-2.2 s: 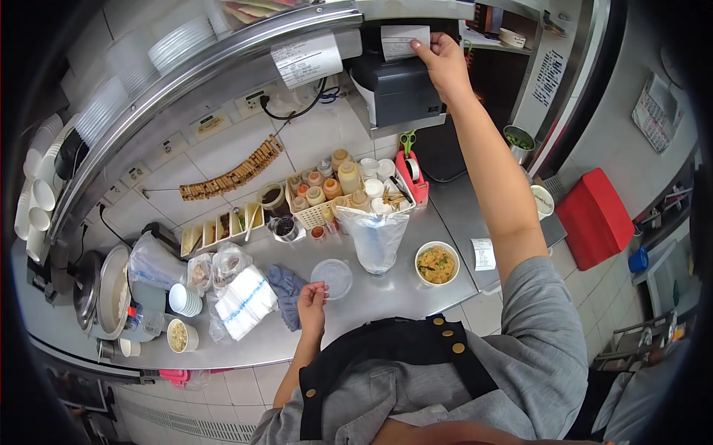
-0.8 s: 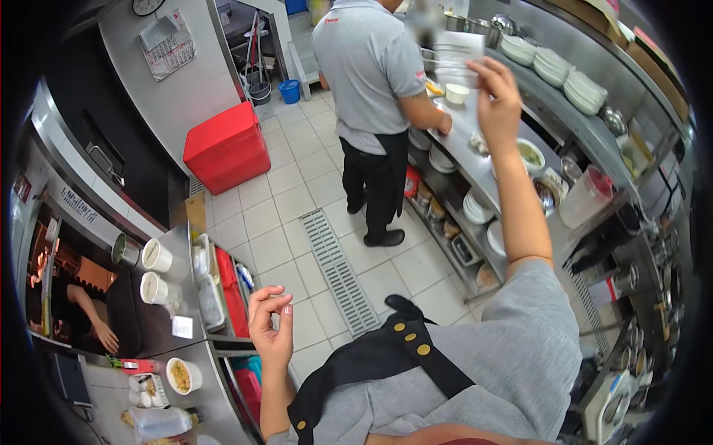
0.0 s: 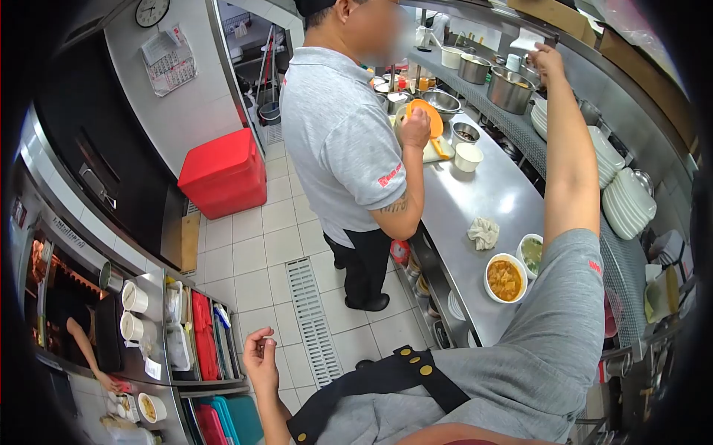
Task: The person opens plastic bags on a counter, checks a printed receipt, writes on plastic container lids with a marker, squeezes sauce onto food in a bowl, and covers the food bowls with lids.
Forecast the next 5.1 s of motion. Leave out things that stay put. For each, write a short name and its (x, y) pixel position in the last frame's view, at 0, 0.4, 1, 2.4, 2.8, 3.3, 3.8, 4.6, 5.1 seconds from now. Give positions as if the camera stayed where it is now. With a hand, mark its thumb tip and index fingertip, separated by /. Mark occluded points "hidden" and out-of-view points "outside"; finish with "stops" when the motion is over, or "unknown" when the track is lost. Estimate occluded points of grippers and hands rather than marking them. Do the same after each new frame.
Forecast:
left hand: (272, 339)/(269, 331) (277, 353)/(275, 344) outside outside unknown
right hand: (527, 51)/(532, 43) (476, 55)/(503, 38) (88, 356)/(78, 356) unknown

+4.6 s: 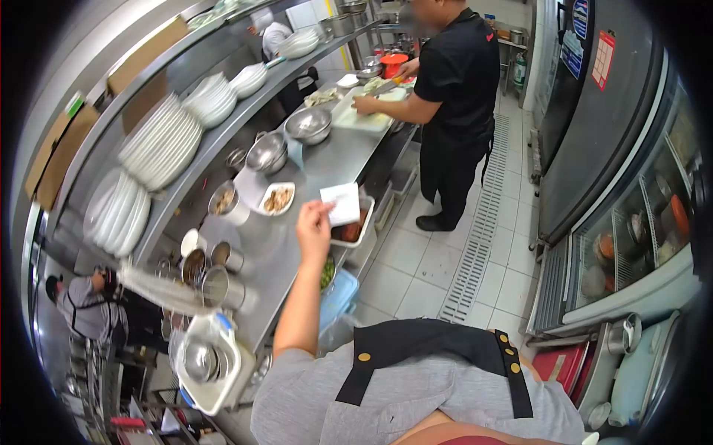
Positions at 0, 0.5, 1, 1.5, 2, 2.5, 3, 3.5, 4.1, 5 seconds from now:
white printed order ticket: (340, 204) (245, 37) (241, 30) hidden hidden hidden hidden hidden hidden hidden
left hand: (324, 213)/(331, 208) (246, 37)/(247, 31) (248, 25)/(242, 22) (352, 230)/(344, 234) (433, 416)/(429, 423) outside outside unknown
right hand: (478, 339)/(483, 335) (481, 257)/(484, 256) (381, 122)/(380, 124) (350, 122)/(343, 115) (348, 329)/(343, 331) (330, 410)/(328, 408) outside outside unknown

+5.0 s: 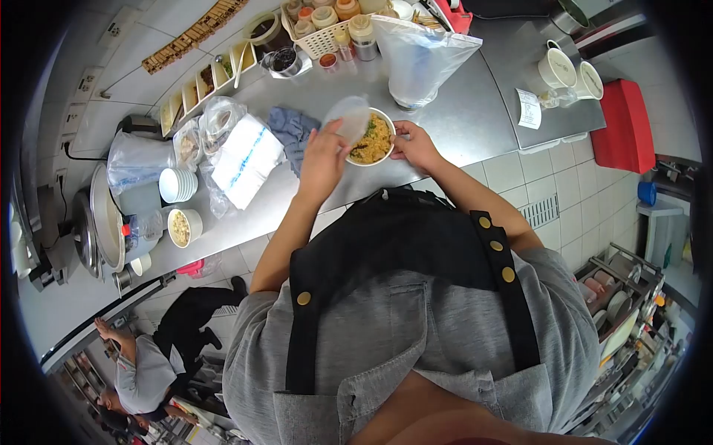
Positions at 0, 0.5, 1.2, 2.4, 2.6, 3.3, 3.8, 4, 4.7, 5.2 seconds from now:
white paper bowl of yellow food: (369, 138) (371, 141) (354, 129) (356, 131) (418, 151) (487, 94) (487, 94) (487, 94) (487, 94) (474, 100)
clear round plastic lid: (346, 122) (369, 137) (354, 126) (357, 129) (419, 150) (487, 93) (487, 93) (487, 93) (487, 93) (474, 99)
left hand: (346, 149)/(341, 144) (365, 142)/(360, 125) (329, 113)/(331, 102) (348, 120)/(345, 100) (361, 135)/(365, 130) (491, 29)/(482, 26) (467, 5)/(487, 26) (500, 56)/(516, 78) (497, 114)/(486, 112) (466, 120)/(455, 116)
right hand: (391, 138)/(389, 129) (392, 128)/(387, 127) (375, 127)/(379, 116) (377, 136)/(378, 116) (447, 153)/(439, 133) (515, 85)/(515, 72) (473, 24)/(461, 24) (470, 13)/(463, 26) (484, 47)/(482, 51) (478, 83)/(475, 84)

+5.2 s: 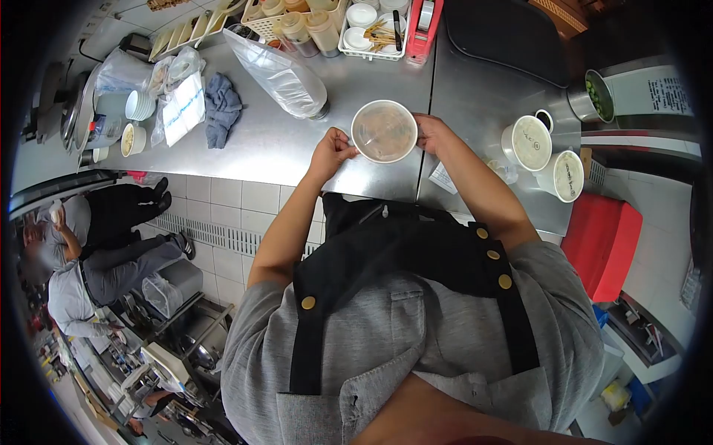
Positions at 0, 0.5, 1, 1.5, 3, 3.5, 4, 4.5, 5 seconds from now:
white paper bowl of yellow food: (384, 131) (386, 132) (384, 113) (386, 113) (394, 114) stops
clear round plastic lid: (384, 130) (386, 131) (385, 112) (386, 112) (394, 114) stops
black marker pen: (397, 30) (397, 30) (397, 30) (397, 30) (324, 81) (343, 89) (353, 94) (359, 95) (365, 98)
left hand: (357, 148)/(347, 140) (366, 141)/(363, 130) (380, 99)/(353, 97) (365, 92)/(361, 91) (355, 67)/(352, 71) (371, 84)/(357, 93) (376, 92)/(362, 100) (384, 91)/(370, 100) (389, 98)/(375, 103)
right hand: (404, 116)/(402, 117) (423, 118)/(402, 116) (415, 102)/(405, 98) (407, 103)/(408, 98) (405, 154)/(413, 161) (408, 124)/(420, 129) stops

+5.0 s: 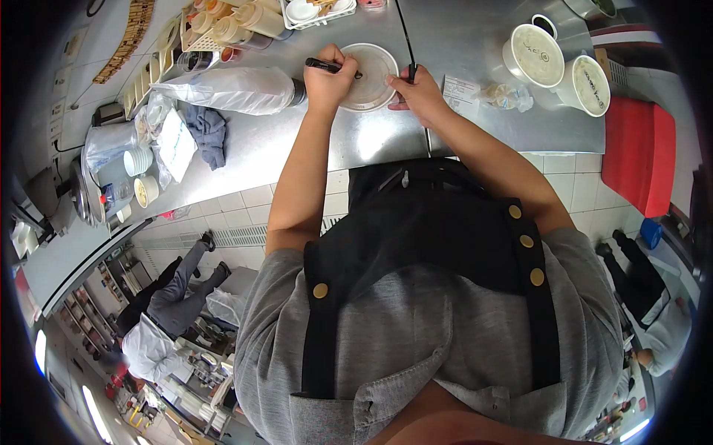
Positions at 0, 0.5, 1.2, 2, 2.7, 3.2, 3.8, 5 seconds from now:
white paper bowl of yellow food: (365, 77) (365, 78) (366, 78) (374, 66) (367, 72) (424, 23) (610, 87) (607, 90)
clear round plastic lid: (365, 76) (365, 76) (366, 77) (375, 63) (368, 71) (427, 22) (615, 87) (615, 90)
black marker pen: (330, 67) (329, 69) (332, 70) (374, 83) (346, 97) (306, 106) (392, 88) (434, 127)
left hand: (353, 57)/(340, 69) (353, 59)/(342, 70) (359, 59)/(346, 72) (402, 65)/(385, 82) (365, 74)/(356, 89) (312, 79)/(320, 95) (424, 75)/(421, 78) (433, 131)/(442, 101)
right hand: (386, 77)/(400, 77) (385, 78)/(399, 78) (386, 78)/(400, 78) (403, 101)/(402, 90) (378, 105)/(403, 75) (458, 44)/(459, 27) (617, 113)/(618, 109) (456, 119)/(453, 90)

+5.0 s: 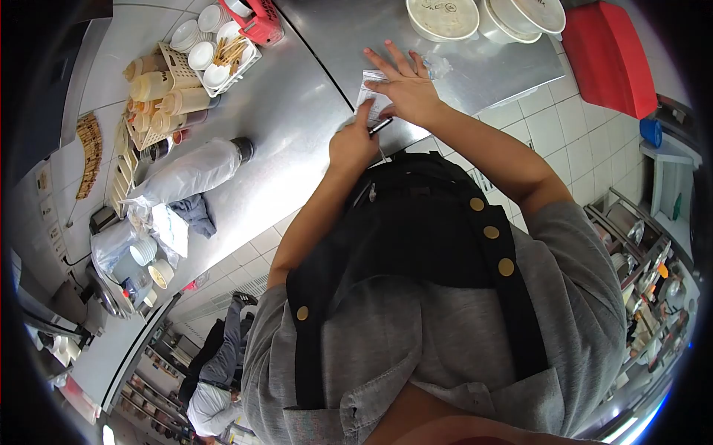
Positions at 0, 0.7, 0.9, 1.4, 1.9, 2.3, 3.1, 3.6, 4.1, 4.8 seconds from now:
black marker pen: (373, 129) (381, 130) (339, 116) (282, 90) stops
blue-grey cloth: (195, 214) (195, 214) (195, 214) (195, 214) (181, 210) (188, 213) (201, 214) stops
clear plastic bag with blue print: hidden hidden hidden hidden hidden hidden (161, 222) (141, 275) (130, 282) (157, 314)
clear plastic bag with blue print: hidden hidden hidden hidden hidden hidden hidden hidden (129, 285) (146, 328)
left hand: (372, 135)/(368, 103) (376, 136)/(376, 104) (339, 123)/(333, 94) (280, 139)/(266, 119) (200, 223)/(187, 223) (182, 243)/(182, 240) (161, 246)/(153, 243) (128, 275)/(120, 267) (110, 265)/(100, 259) (128, 310)/(135, 299)
right hand: (388, 113)/(372, 87) (387, 114)/(370, 87) (386, 116)/(369, 88) (349, 124)/(330, 95) (255, 221)/(250, 211) (177, 225)/(173, 216) (157, 200)/(159, 197) (135, 259)/(135, 249) (129, 284)/(129, 273) (158, 309)/(187, 299)

